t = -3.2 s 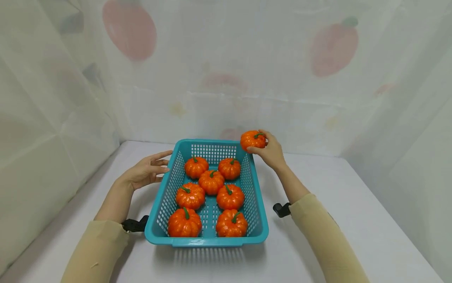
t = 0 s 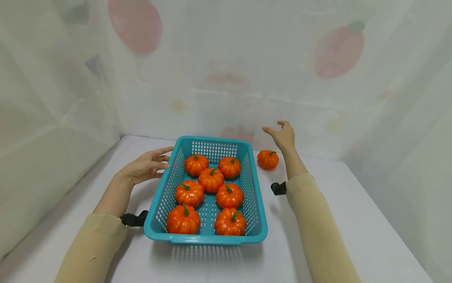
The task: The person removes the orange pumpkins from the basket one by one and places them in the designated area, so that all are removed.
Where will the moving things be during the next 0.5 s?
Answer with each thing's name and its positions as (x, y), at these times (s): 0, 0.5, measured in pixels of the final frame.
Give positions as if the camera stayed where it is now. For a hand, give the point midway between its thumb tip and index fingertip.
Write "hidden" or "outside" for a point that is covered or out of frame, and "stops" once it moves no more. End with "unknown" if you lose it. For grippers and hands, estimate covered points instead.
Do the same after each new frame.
right hand: (267, 125) (244, 113)

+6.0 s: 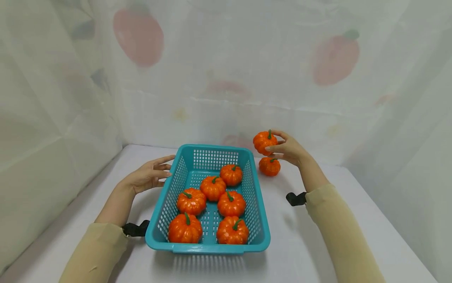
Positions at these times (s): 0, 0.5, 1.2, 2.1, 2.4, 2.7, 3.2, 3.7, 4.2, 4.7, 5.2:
small orange pumpkin: hidden (284, 149) (295, 165) (290, 168) stops

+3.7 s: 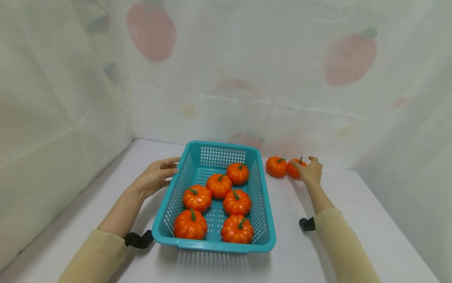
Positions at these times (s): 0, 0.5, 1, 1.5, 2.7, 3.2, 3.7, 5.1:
small orange pumpkin: (237, 174) (237, 174) (237, 174) (237, 174) (236, 174) (236, 173) (234, 172) (235, 155)
right hand: (298, 159) (303, 156) (290, 145) (253, 144) (228, 168) (230, 169) (232, 164) (235, 145)

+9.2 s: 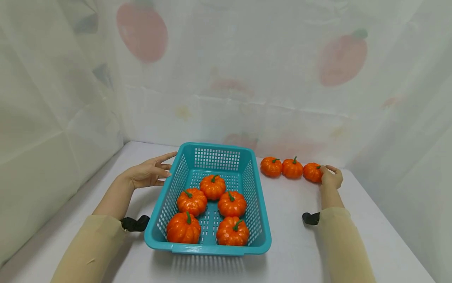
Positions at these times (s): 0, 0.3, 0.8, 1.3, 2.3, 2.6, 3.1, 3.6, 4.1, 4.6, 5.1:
small orange pumpkin: (213, 187) (213, 187) (213, 187) (213, 187) (213, 187) (213, 187) (213, 187) (212, 188) (212, 187) (212, 183) (214, 170)
right hand: (320, 167) (325, 163) (318, 146) (287, 137) (225, 156) (211, 163) (206, 175) (204, 182) (206, 185) (206, 180) (208, 168)

